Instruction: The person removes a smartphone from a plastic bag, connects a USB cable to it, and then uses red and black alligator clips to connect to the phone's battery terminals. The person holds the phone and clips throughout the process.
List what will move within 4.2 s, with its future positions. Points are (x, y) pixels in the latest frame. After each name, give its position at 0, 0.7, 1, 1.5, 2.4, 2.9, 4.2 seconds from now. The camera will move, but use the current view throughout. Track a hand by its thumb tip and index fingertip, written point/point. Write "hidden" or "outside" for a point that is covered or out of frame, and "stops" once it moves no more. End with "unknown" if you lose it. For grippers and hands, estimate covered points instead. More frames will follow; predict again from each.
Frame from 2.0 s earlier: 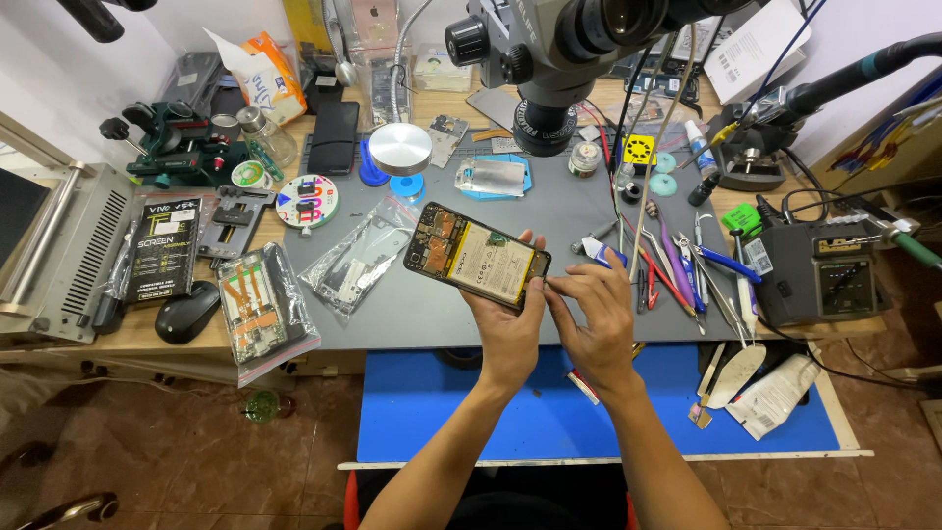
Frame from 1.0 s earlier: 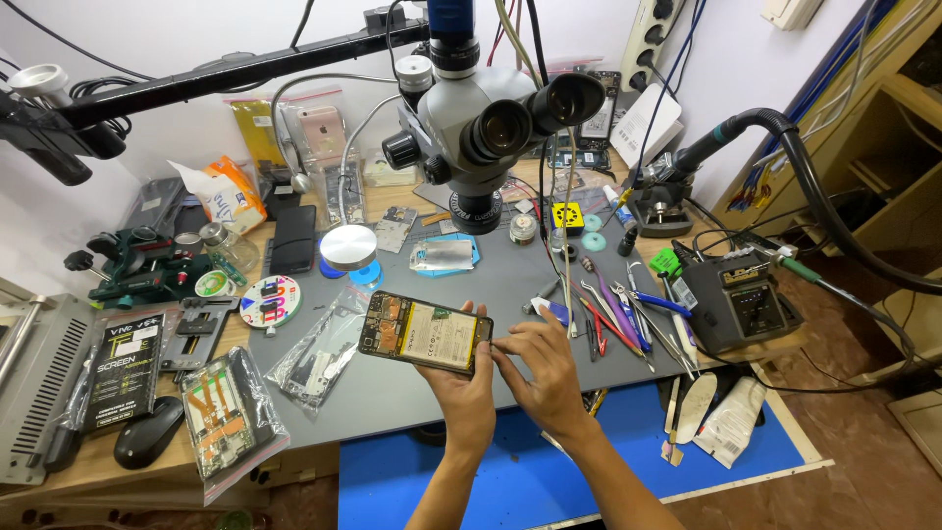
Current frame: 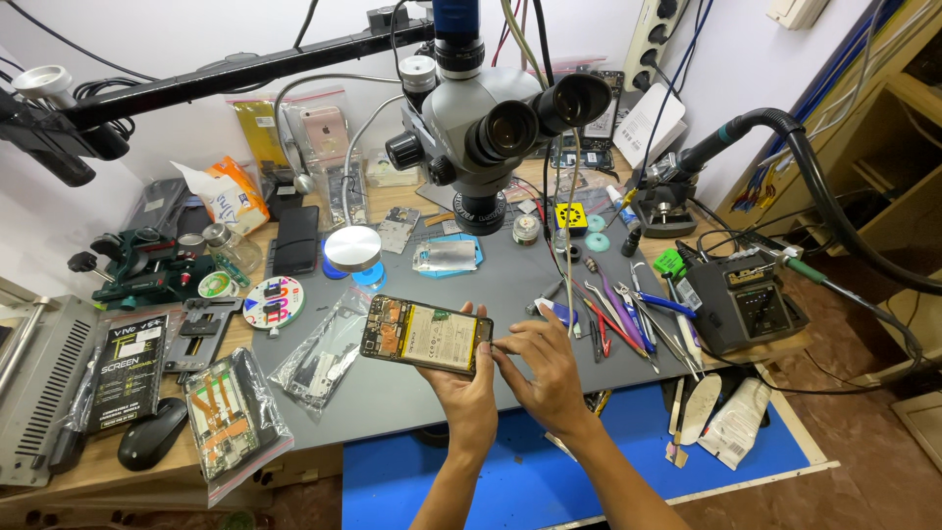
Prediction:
opened smartphone with exposed battery: (427, 336) (425, 338) (425, 338) (423, 341) (426, 341) (426, 342) (427, 355)
light gray USB cable: (568, 268) (569, 270) (568, 270) (566, 270) (564, 280) (562, 283) (563, 290)
left hand: (485, 347)/(420, 321) (484, 348)/(418, 324) (483, 349)/(417, 324) (480, 349)/(416, 327) (491, 348)/(415, 331) (487, 349)/(414, 330) (470, 379)/(418, 348)
right hand: (492, 353)/(497, 344) (493, 354)/(498, 346) (491, 354)/(496, 346) (489, 354)/(493, 346) (488, 354)/(493, 346) (494, 353)/(498, 345) (424, 322)/(429, 325)

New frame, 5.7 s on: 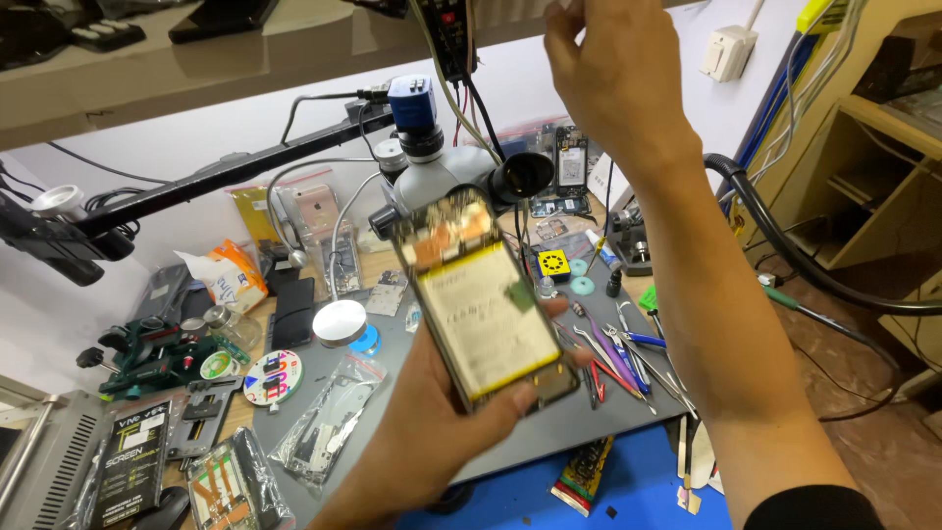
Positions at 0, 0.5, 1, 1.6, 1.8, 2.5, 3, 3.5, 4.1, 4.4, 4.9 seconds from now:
opened smartphone with exposed battery: (483, 302) (478, 221) (452, 285) (450, 443) (450, 447) (437, 446) (426, 441) (428, 420) (427, 433) (423, 429) (417, 445)
black alligator clip with lead: hidden hidden hidden (598, 404) (599, 411) (492, 380) (473, 384) (452, 374) (446, 390) (443, 391) (455, 370)
red alligator clip: hidden hidden hidden (602, 394) (599, 386) (494, 388) (439, 386) (441, 391) (444, 396) (445, 399) (432, 395)
red test lead with plug: hidden hidden hidden (600, 379) (597, 376) hidden hidden hidden hidden hidden (446, 400)
left hand: (536, 393)/(513, 294) (531, 292)/(512, 200) (498, 362)/(481, 269) (466, 473)/(454, 427) (454, 468)/(452, 426) (439, 448)/(442, 418) (430, 438)/(432, 416) (438, 427)/(429, 396) (410, 416)/(415, 408) (419, 419)/(422, 412) (400, 420)/(411, 409)

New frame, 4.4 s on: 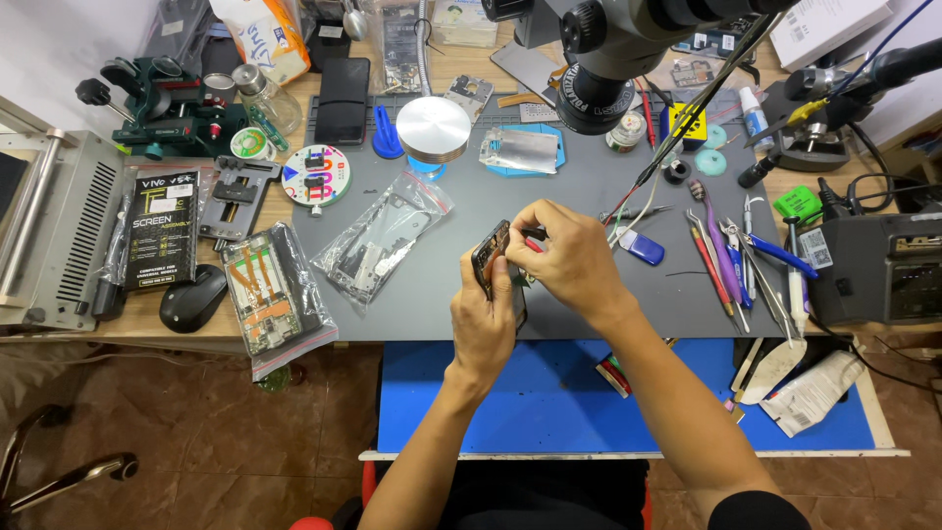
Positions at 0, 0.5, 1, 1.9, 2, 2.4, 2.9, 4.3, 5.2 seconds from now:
opened smartphone with exposed battery: (499, 272) (495, 289) (499, 281) (485, 283) (487, 288) (502, 293) (499, 293) (501, 315) (482, 292)
black alligator clip with lead: (533, 236) (559, 216) (536, 245) (554, 237) (555, 238) (548, 238) (551, 246) (530, 268) (503, 239)
red alligator clip: (533, 246) (521, 238) (521, 236) (522, 233) (522, 234) (514, 231) stops
left hand: (499, 261)/(500, 252) (482, 258)/(492, 247) (491, 268)/(495, 261) (467, 252)/(482, 240) (470, 255)/(487, 245) (499, 265)/(513, 249) (504, 255)/(513, 246) (527, 269)/(523, 265) (474, 253)/(481, 245)
right hand: (517, 231)/(519, 238) (562, 223)/(542, 199) (528, 252)/(525, 241) (540, 243)/(537, 230) (542, 242)/(541, 230) (501, 240)/(501, 239) (514, 242)/(516, 239) (537, 266)/(524, 263) (540, 256)/(538, 257)

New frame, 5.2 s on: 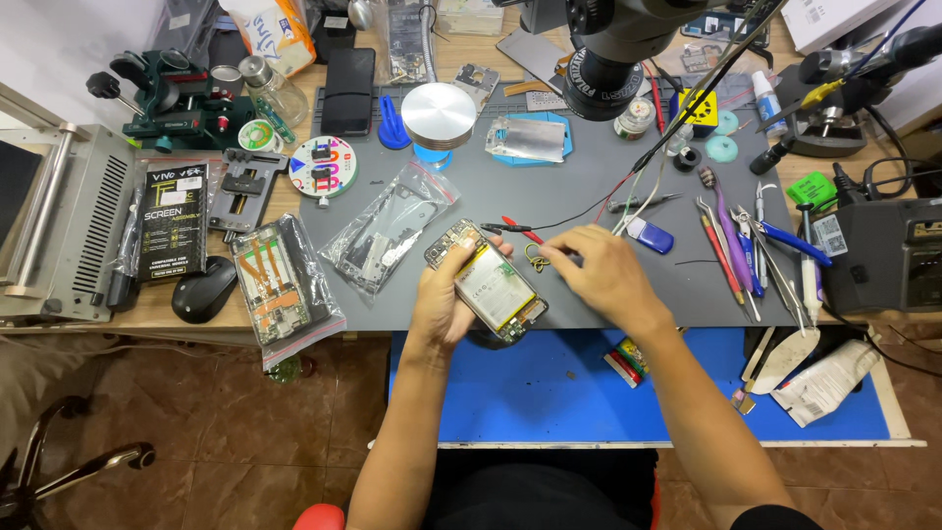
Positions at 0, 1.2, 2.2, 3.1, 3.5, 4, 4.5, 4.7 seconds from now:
opened smartphone with exposed battery: (487, 281) (498, 260) stops
black alligator clip with lead: (503, 228) (503, 228) (503, 228) (523, 225) (519, 215) (507, 220) stops
red alligator clip: (514, 225) (542, 232) (549, 226) (549, 226) (549, 226) hidden hidden hidden
red test lead with plug: (536, 238) (543, 242) (502, 240) (534, 216) (557, 209) (510, 234) stops
right hand: (544, 245)/(543, 246) (538, 245)/(535, 228) (513, 250)/(507, 238) (509, 222)/(517, 222) (537, 217)/(542, 186) (516, 241)/(508, 232) stops

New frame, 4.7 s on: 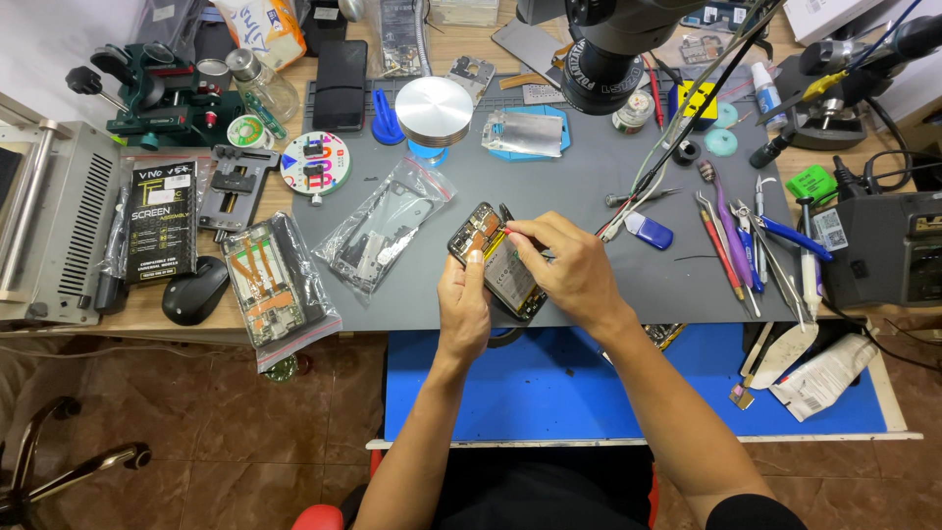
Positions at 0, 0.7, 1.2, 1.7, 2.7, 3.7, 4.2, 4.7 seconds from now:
opened smartphone with exposed battery: (500, 262) (500, 261) (501, 261) (502, 260) (512, 271) (527, 281) (515, 301) (513, 304)
red test lead with plug: (509, 231) (508, 230) (507, 230) (509, 229) hidden (509, 257) (578, 246) (533, 267)
left hand: (476, 251)/(487, 226) (476, 250)/(486, 225) (477, 252)/(486, 227) (478, 251)/(487, 225) (500, 299)/(479, 220) (480, 262)/(493, 270) (467, 307)/(482, 302) (488, 306)/(497, 307)
right hand: (515, 234)/(505, 228) (515, 233)/(505, 227) (514, 234)/(507, 228) (516, 232)/(508, 227) (519, 242)/(508, 234) (528, 247)/(504, 247) (591, 251)/(583, 241) (543, 262)/(544, 261)

